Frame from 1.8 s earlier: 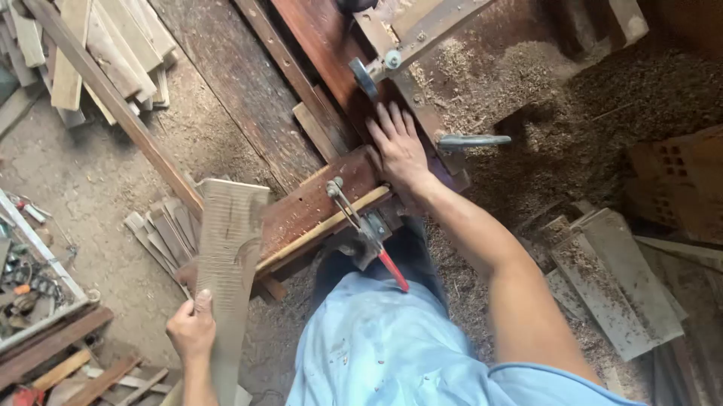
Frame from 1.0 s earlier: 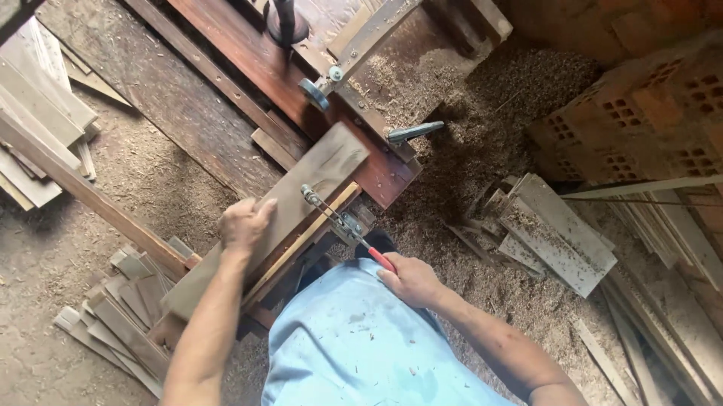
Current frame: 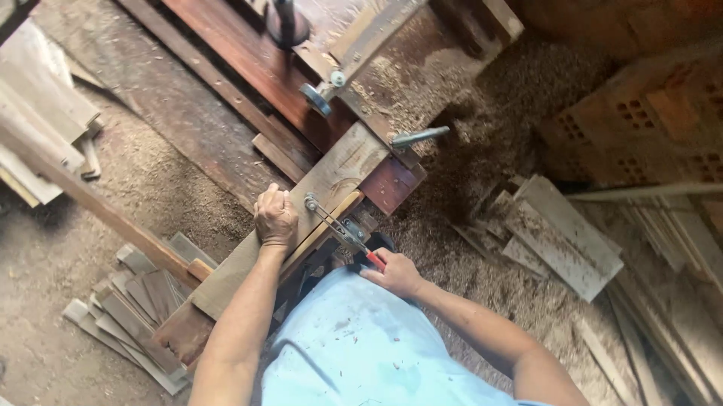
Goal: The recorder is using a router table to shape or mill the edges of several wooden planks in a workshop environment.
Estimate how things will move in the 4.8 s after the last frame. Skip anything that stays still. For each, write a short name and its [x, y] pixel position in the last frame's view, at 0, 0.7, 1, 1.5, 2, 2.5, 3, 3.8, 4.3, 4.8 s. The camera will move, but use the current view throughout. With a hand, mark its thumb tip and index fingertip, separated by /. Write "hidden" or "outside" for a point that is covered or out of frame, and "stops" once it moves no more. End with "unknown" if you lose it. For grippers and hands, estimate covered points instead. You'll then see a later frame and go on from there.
pale wooden plank: [294, 218] [264, 179] [234, 142] [210, 112] [205, 103] [203, 101] [203, 102] [202, 101] [189, 97] [181, 121]
reddish wooden sliding sled: [265, 274] [234, 220] [199, 186] [175, 163] [172, 158] [172, 161] [173, 163] [173, 170] [168, 166] [162, 178]
red-handled toggle clamp: [346, 232] [310, 213] [310, 213] [310, 213] [310, 213] [310, 213] [310, 213] [310, 213] [256, 117] [258, 127]
left hand: [287, 193]/[283, 198] [295, 205]/[273, 183] [264, 175]/[244, 150] [244, 150]/[220, 125] [238, 145]/[216, 117] [234, 143]/[214, 112] [232, 141]/[215, 111] [233, 139]/[212, 112] [230, 118]/[205, 95] [224, 130]/[192, 124]
right hand: [365, 272]/[374, 259] [295, 159]/[287, 120] [264, 127]/[257, 87] [242, 98]/[235, 60] [235, 93]/[229, 54] [235, 93]/[227, 53] [235, 94]/[227, 53] [232, 92]/[226, 52] [241, 84]/[247, 67] [264, 138]/[266, 153]

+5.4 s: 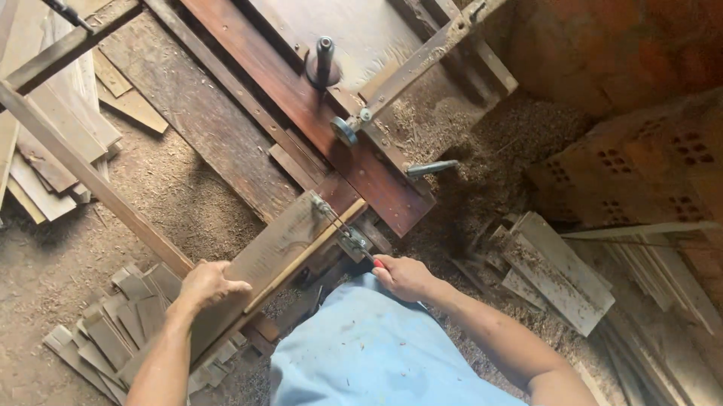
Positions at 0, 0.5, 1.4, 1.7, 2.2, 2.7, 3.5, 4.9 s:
pale wooden plank: [226, 288] [196, 224] [445, 232] [410, 198] [394, 186] [381, 163] [401, 187] [364, 139]
reddish wooden sliding sled: [262, 276] [306, 277] stops
red-handled toggle clamp: [352, 239] [376, 262] [389, 251] stops
left hand: [245, 286]/[224, 276] [219, 271]/[223, 276] [484, 289]/[477, 294] [391, 193]/[385, 197] [333, 117]/[312, 134] [323, 92]/[297, 104] [334, 122]/[315, 135] [306, 76]/[286, 87]
right hand: [374, 271]/[376, 266] [400, 299]/[403, 273] [510, 290]/[499, 282] [477, 242]/[466, 239] [459, 237]/[452, 240] [449, 216]/[441, 221] [470, 238]/[464, 236] [433, 189]/[462, 176]

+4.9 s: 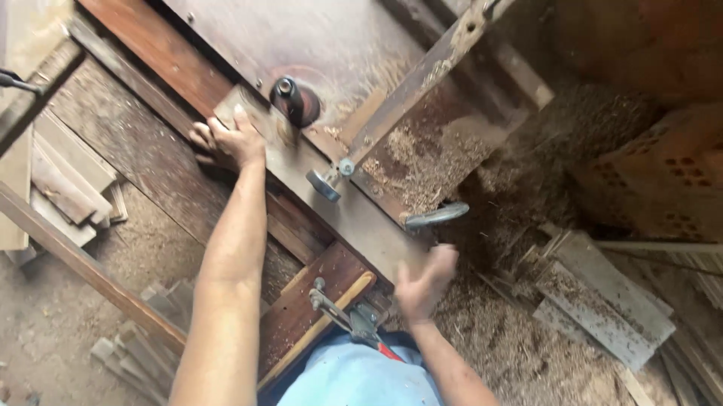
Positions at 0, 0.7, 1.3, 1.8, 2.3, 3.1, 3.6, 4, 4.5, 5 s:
pale wooden plank: [316, 194] [276, 137] [246, 107] [209, 86] [180, 55] [152, 90] [150, 216] [217, 399] outside outside
left hand: [241, 107]/[220, 121] [190, 60]/[183, 75] [280, 133]/[255, 134] [223, 90]/[211, 95] [188, 61]/[179, 66] [157, 118]/[150, 126] [225, 283]/[219, 278] outside/[261, 403] outside outside
right hand: [403, 259]/[441, 247] [319, 248]/[316, 219] [288, 239]/[287, 200] [233, 197]/[234, 156] [195, 163]/[196, 121] [169, 248]/[174, 223] [356, 405]/[335, 370] [353, 400]/[331, 393] outside outside

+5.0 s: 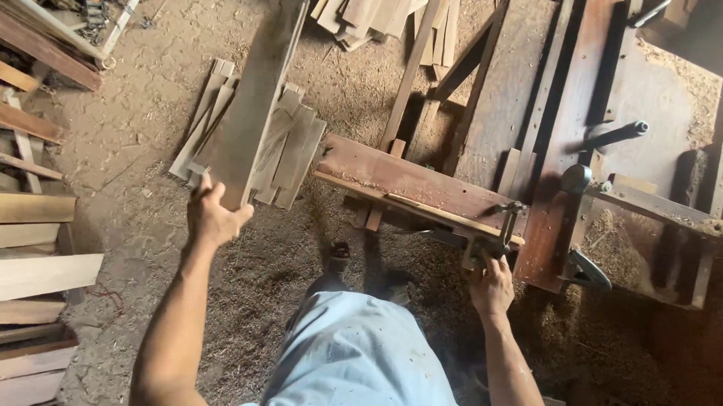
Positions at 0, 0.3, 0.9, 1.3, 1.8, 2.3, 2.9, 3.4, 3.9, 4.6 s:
pale wooden plank: [254, 96] [243, 106] stops
smooth brownish wooden plank: outside outside outside outside outside outside [503, 335] [404, 212] [434, 154] [494, 164]
red-handled toggle clamp: [497, 245] [497, 245] [497, 245] [497, 245] [497, 245] [497, 245] [497, 245] [497, 245] [497, 245] [490, 230]
left hand: [248, 208]/[220, 188] [255, 247]/[243, 236] [324, 237]/[307, 231] [421, 295]/[413, 287] [408, 287]/[395, 279] [492, 361]/[491, 340] [519, 372]/[532, 370] [410, 221]/[394, 207] [440, 151]/[409, 147] [520, 154]/[497, 153]
right hand: [477, 266]/[483, 249] [484, 258]/[490, 243] [435, 339]/[442, 332] [512, 402]/[520, 398] outside outside [515, 337]/[498, 338] [551, 242]/[557, 231] [552, 227]/[571, 210] [521, 263]/[514, 266]

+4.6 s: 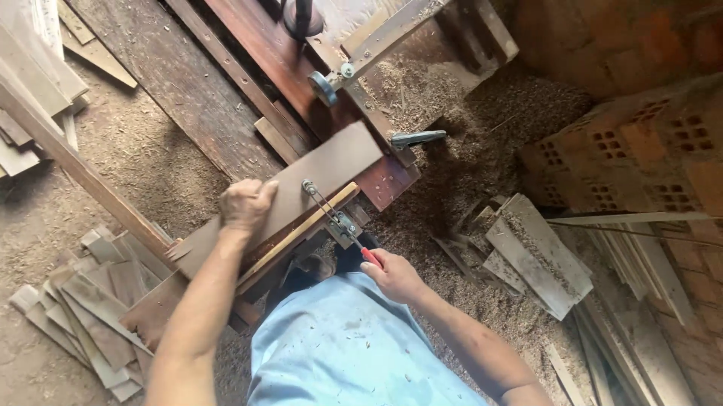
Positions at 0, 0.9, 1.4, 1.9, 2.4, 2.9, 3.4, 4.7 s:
smooth brownish wooden plank: [277, 203] [278, 209] [279, 178] [245, 142] [234, 131] [231, 124] [229, 120] [231, 111]
reddish wooden sliding sled: [243, 271] [233, 264] [233, 239] [199, 218] [188, 208] [188, 201] [184, 197] [184, 189]
red-handled toggle clamp: [342, 224] [332, 229] [318, 218] stops
left hand: [277, 184]/[267, 199] [309, 229]/[277, 215] [299, 219]/[279, 191] [266, 180]/[250, 151] [260, 166]/[239, 138] [254, 160]/[235, 132] [252, 157]/[233, 128] [248, 149]/[233, 118]
right hand: [363, 267]/[368, 261] [347, 226]/[350, 217] [311, 164]/[306, 125] [278, 125]/[277, 85] [270, 112]/[267, 72] [270, 106]/[262, 66] [269, 102]/[261, 62] [266, 96]/[260, 57]

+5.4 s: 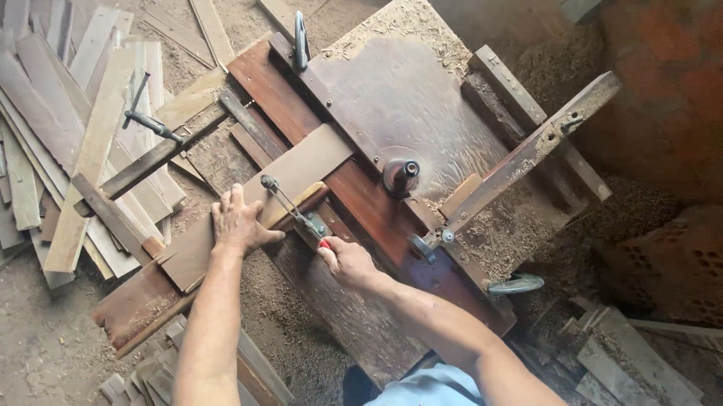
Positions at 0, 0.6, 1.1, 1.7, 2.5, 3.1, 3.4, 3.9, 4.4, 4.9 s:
smooth brownish wooden plank: [258, 206] [246, 310] [273, 388] outside [526, 391] [449, 289] [440, 276] [430, 260] [432, 255] [419, 249]
reddish wooden sliding sled: [209, 262] [264, 294] [317, 376] [326, 378] stops
red-handled toggle clamp: [308, 224] [352, 278] [414, 364] [428, 372] stops
left hand: [281, 240]/[263, 211] [255, 322]/[223, 310] [263, 401]/[257, 390] outside outside [407, 294]/[390, 302] [387, 211]/[358, 224] [375, 195]/[345, 206] [369, 191]/[342, 202] [370, 201]/[346, 207]
right hand: [319, 250]/[321, 248] [377, 333]/[379, 328] outside outside outside [518, 353]/[509, 342] [504, 339]/[497, 331] [499, 319]/[495, 309] [494, 318]/[524, 303] [460, 329]/[457, 311]

